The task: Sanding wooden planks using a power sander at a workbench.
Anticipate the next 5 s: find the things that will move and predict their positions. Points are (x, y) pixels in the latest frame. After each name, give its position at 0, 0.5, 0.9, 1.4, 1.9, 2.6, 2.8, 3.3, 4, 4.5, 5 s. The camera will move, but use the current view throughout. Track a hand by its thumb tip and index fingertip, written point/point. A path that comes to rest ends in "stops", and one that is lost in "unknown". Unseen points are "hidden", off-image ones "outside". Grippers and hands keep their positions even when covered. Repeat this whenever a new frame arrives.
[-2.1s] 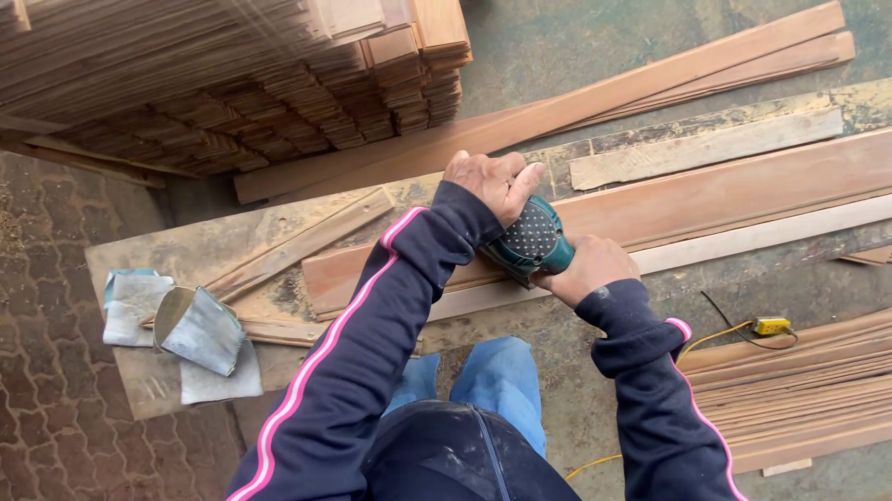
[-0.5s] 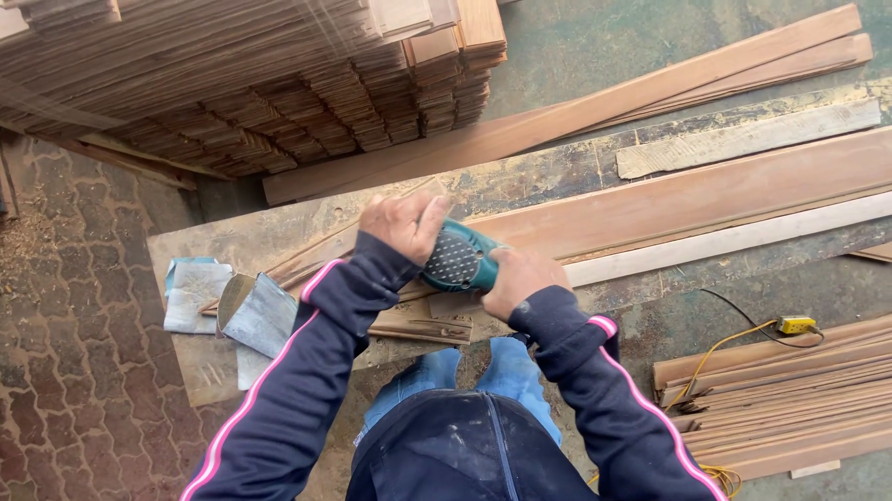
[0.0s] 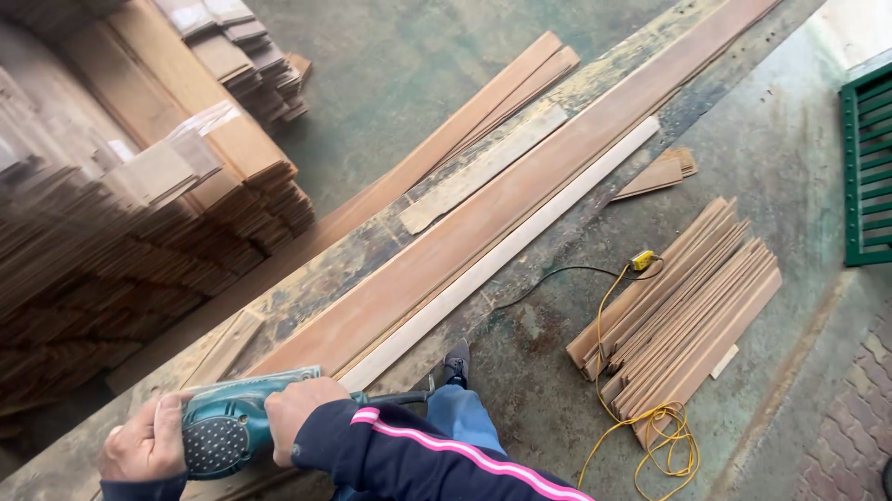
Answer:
teal power sander: (230, 429) (371, 309) (505, 214) (491, 222) (433, 264) (526, 208) (563, 179) (622, 118) (625, 114) (601, 118) (625, 109)
left hand: (173, 396)/(188, 390) (338, 261)/(342, 270) (495, 163)/(478, 183) (477, 172)/(466, 190) (408, 219)/(405, 232) (517, 160)/(504, 178) (557, 130)/(538, 149) (620, 69)/(601, 89) (624, 65)/(606, 85) (594, 71)/(575, 93) (623, 59)/(604, 81)
right hand: (290, 441)/(295, 425) (417, 330)/(417, 316) (533, 239)/(531, 228) (519, 247)/(520, 229) (474, 279)/(469, 270) (554, 232)/(548, 218) (582, 206)/(582, 193) (637, 144)/(635, 133) (637, 143)/(640, 132) (619, 142)/(619, 131) (633, 133)/(636, 124)

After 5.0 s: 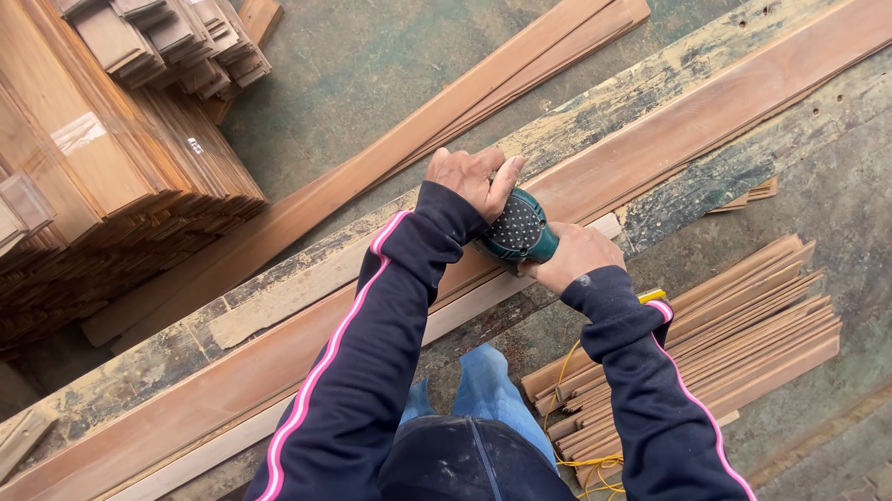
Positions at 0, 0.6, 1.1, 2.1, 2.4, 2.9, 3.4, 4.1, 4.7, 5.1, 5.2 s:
teal power sander: (517, 230) (438, 277) (447, 269) (394, 306) (347, 330) (379, 312) (481, 235) (536, 173) (475, 201) (411, 227) (421, 221)
left hand: (520, 163)/(499, 180) (430, 224)/(415, 237) (438, 210)/(419, 226) (375, 256)/(366, 269) (321, 283)/(316, 293) (356, 260)/(350, 272) (474, 173)/(458, 191) (529, 106)/(504, 130) (447, 145)/(435, 168) (369, 179)/(369, 202) (378, 174)/(377, 196)
right hand: (519, 267)/(542, 244) (461, 314)/(478, 286) (459, 307)/(479, 282) (409, 342)/(434, 312) (369, 363)/(393, 332) (393, 350)/(417, 317) (486, 271)/(514, 246) (545, 216)/(564, 189) (495, 233)/(507, 201) (439, 254)/(448, 221) (444, 251)/(452, 217)

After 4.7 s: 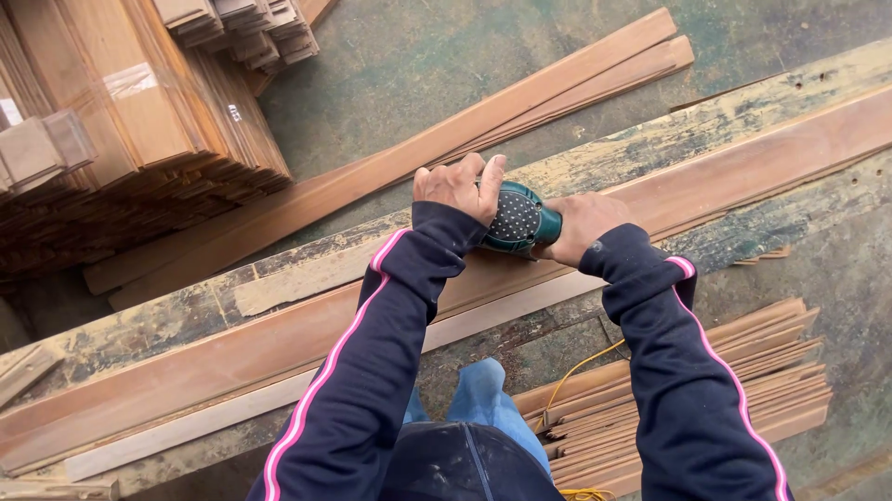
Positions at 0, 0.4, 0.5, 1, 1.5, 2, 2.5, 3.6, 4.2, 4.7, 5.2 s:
teal power sander: (516, 218) (449, 233) (460, 229) (454, 241) (369, 296) (495, 249) (538, 247) (316, 363) (443, 331) (343, 370) (203, 424)
left hand: (501, 161)/(482, 181) (419, 181)/(411, 202) (430, 177)/(421, 198) (424, 194)/(414, 215) (331, 254)/(331, 271) (479, 193)/(460, 211) (538, 193)/(507, 209) (285, 323)/(283, 331) (431, 288)/(412, 292) (313, 337)/(308, 338) (150, 396)/(168, 393)
right hand: (531, 252)/(545, 224) (471, 264)/(483, 233) (477, 262)/(488, 231) (473, 277)/(487, 243) (408, 317)/(416, 287) (508, 285)/(522, 256) (542, 286)/(560, 252) (357, 392)/(366, 368) (457, 363)/(478, 333) (371, 399)/(390, 365) (263, 433)/(264, 409)

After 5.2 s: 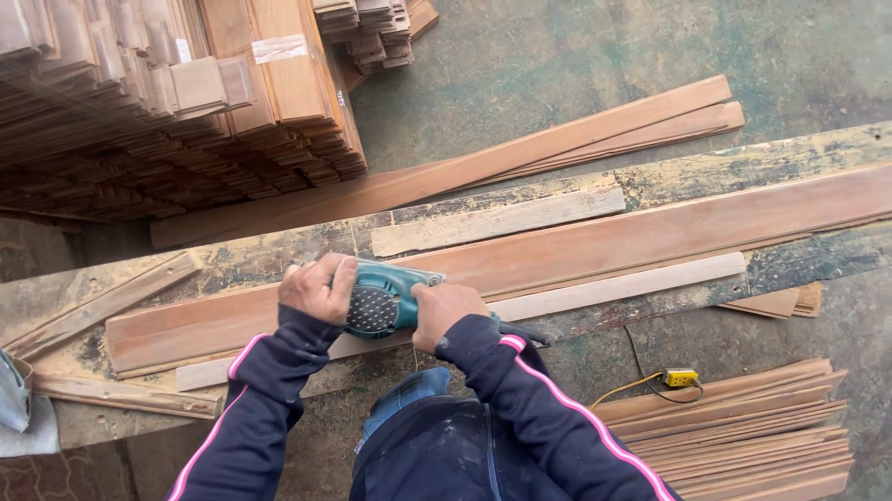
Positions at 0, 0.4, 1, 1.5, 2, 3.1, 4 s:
teal power sander: (379, 302) (412, 285) (597, 241) (567, 240) (433, 288) (536, 283) (787, 226)
left hand: (353, 259)/(354, 268) (383, 241)/(382, 254) (592, 193)/(568, 208) (557, 191)/(536, 206) (424, 237)/(412, 247) (543, 231)/(527, 233) (835, 178)/(787, 181)
right hand: (426, 325)/(426, 306) (459, 307)/(453, 287) (608, 274)/(614, 245) (581, 270)/(588, 245) (459, 321)/(470, 296) (564, 328)/(567, 313) (778, 264)/(790, 252)

